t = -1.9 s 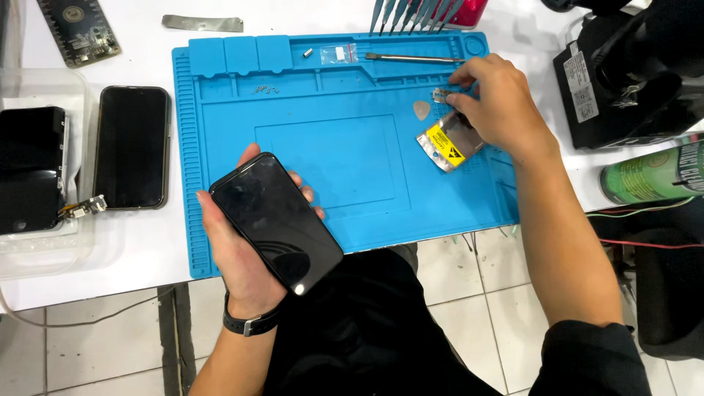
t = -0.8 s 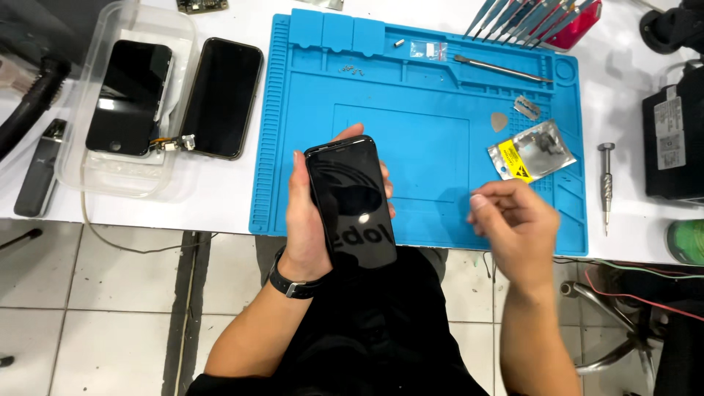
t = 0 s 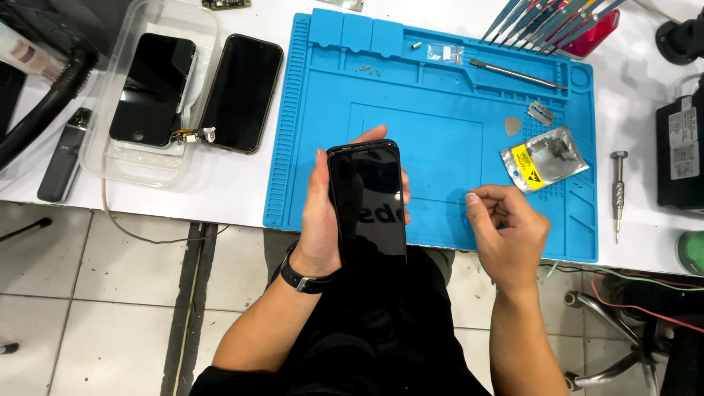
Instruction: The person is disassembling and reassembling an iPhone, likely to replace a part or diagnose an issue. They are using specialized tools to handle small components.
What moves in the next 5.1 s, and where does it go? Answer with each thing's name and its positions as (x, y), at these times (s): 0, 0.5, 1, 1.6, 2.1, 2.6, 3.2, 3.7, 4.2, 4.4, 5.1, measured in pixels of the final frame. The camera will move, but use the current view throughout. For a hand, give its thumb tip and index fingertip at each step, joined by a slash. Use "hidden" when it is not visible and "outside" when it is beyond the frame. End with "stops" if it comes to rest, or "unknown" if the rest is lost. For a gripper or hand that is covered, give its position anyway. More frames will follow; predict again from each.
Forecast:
black iPhone with loose screen: (367, 207) (369, 211) (372, 213) (397, 224) (388, 170) (390, 163) (414, 154) (411, 165) (416, 164) stops
left hand: (320, 150)/(385, 129) (325, 151)/(394, 136) (325, 151)/(404, 136) (364, 146)/(420, 186) (340, 144)/(368, 101) (324, 141)/(360, 109) (389, 177)/(361, 108) (382, 211)/(354, 144) (390, 129)/(392, 117) (388, 131)/(386, 123) (388, 134)/(387, 126)
right hand: (471, 195)/(473, 194) (470, 196)/(472, 195) (467, 210)/(468, 207) (432, 270)/(431, 270) (413, 229)/(428, 178) (452, 189)/(440, 161) (492, 129)/(467, 124) (468, 125)/(451, 123) (493, 108)/(470, 101) (591, 26)/(572, 21) (555, 25)/(563, 5)

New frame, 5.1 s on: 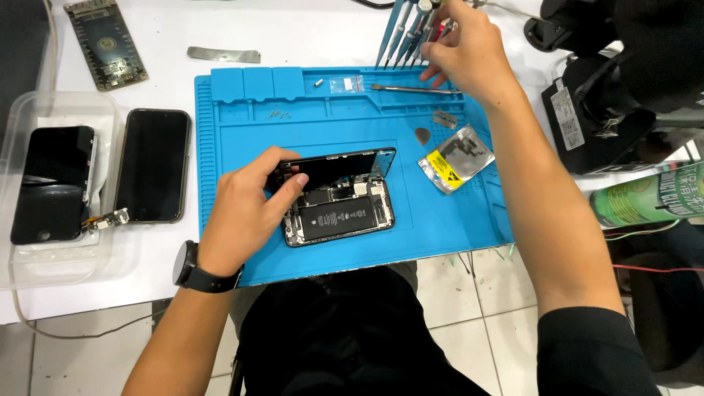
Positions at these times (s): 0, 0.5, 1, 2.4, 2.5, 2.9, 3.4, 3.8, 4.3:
silver screwdriver with green cap: hidden (431, 29) (449, 43) (387, 174) (387, 174) (379, 177) (363, 187) (368, 177) (368, 178)
right hand: (428, 48)/(429, 31) (415, 48)/(421, 49) (430, 56)/(429, 59) (369, 183)/(408, 136) (369, 183)/(407, 136) (363, 183)/(395, 141) (371, 176)/(365, 159) (380, 162)/(375, 142) (377, 169)/(376, 145)

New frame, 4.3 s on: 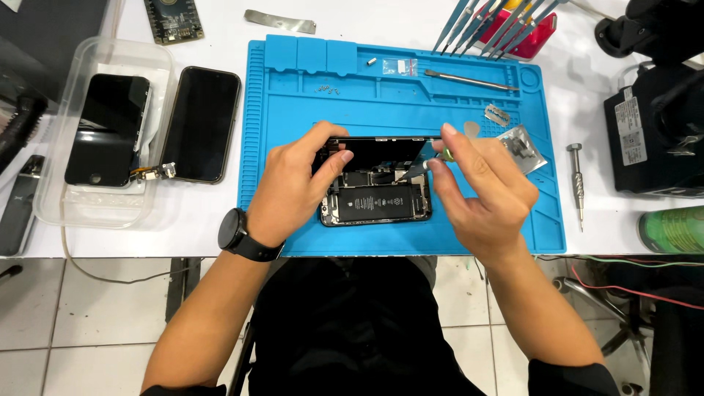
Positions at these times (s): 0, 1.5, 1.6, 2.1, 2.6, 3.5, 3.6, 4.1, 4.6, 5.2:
silver screwdriver with green cap: (424, 166) (485, 158) (485, 158) (484, 157) (491, 147) (442, 161) (442, 161) (435, 160) (415, 163) (424, 156)
right hand: (433, 158)/(439, 132) (462, 165)/(466, 159) (461, 165)/(465, 158) (464, 162)/(464, 158) (472, 156)/(466, 152) (417, 169)/(484, 120) (415, 170)/(475, 130) (410, 171)/(463, 130) (412, 157)/(420, 137) (423, 154)/(428, 129)

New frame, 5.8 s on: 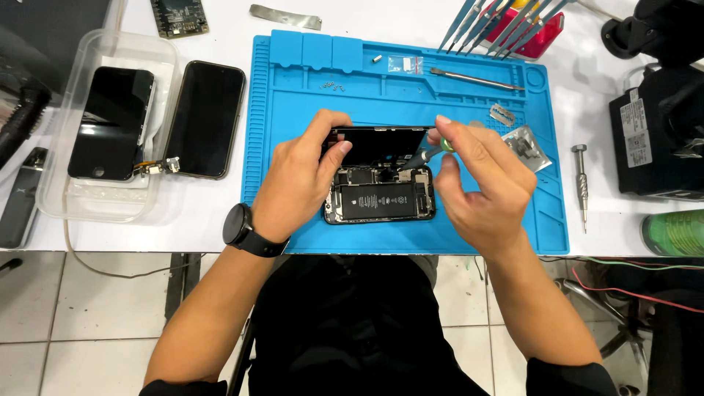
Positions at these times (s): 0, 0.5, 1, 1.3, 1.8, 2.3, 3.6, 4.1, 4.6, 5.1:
silver screwdriver with green cap: (424, 155) (422, 154) (462, 156) (483, 152) (488, 139) (475, 153) (406, 167) (409, 166) (411, 169) (401, 168)
right hand: (443, 143)/(438, 118) (423, 158)/(440, 114) (432, 165)/(503, 107) (459, 159)/(458, 156) (458, 150)/(464, 146) (435, 163)/(472, 127) (402, 160)/(413, 140) (396, 171)/(407, 138) (399, 171)/(413, 141) (403, 165)/(396, 142)

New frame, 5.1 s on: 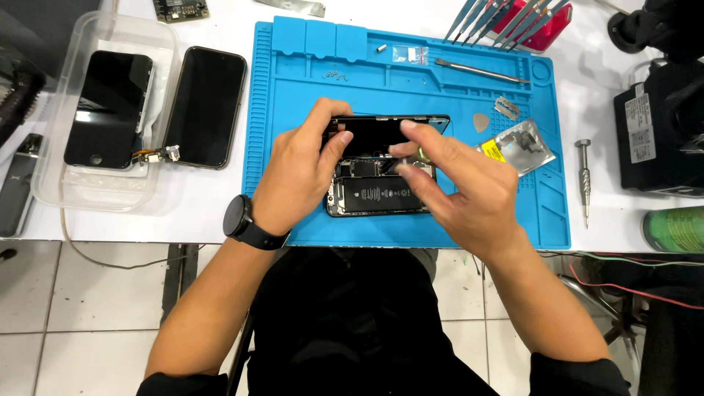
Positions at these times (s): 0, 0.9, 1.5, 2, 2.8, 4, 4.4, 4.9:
black iPhone with loose screen: (384, 172) (382, 170) (383, 171) (383, 171) (383, 174) (386, 186) stops
silver screwdriver with green cap: (409, 160) (418, 161) (508, 168) (502, 147) (514, 137) (518, 211) (475, 221) (496, 217)
left hand: (346, 132)/(348, 120) (346, 134)/(348, 122) (345, 134)/(349, 121) (347, 135)/(348, 121) (350, 137)/(351, 124) (352, 218)/(375, 164) (340, 217)/(368, 160) (335, 220)/(361, 155)
right hand: (412, 157)/(406, 133) (430, 163)/(431, 128) (461, 174)/(541, 111) (461, 157)/(483, 149) (480, 143)/(491, 145) (490, 191)/(483, 187) (456, 201)/(444, 194) (470, 201)/(461, 197)

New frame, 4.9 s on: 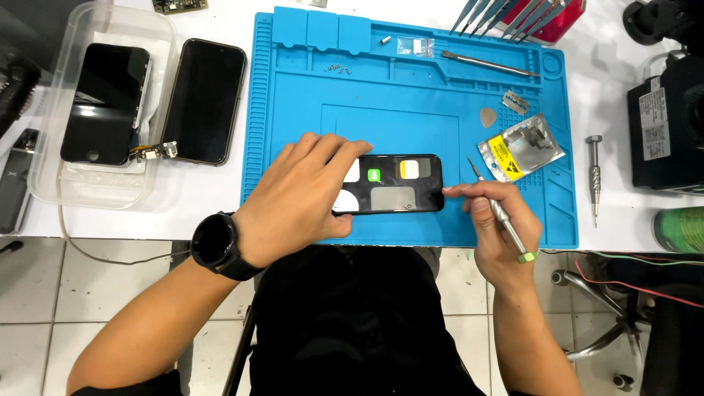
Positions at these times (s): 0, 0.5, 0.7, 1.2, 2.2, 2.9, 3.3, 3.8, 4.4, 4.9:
left hand: (337, 217)/(363, 151) (352, 216)/(376, 145) (350, 215)/(376, 141) (347, 208)/(376, 142) (354, 212)/(375, 149) (354, 213)/(371, 152) (354, 214)/(373, 153) (370, 220)/(382, 141) (368, 221)/(380, 151) (366, 218)/(378, 158)

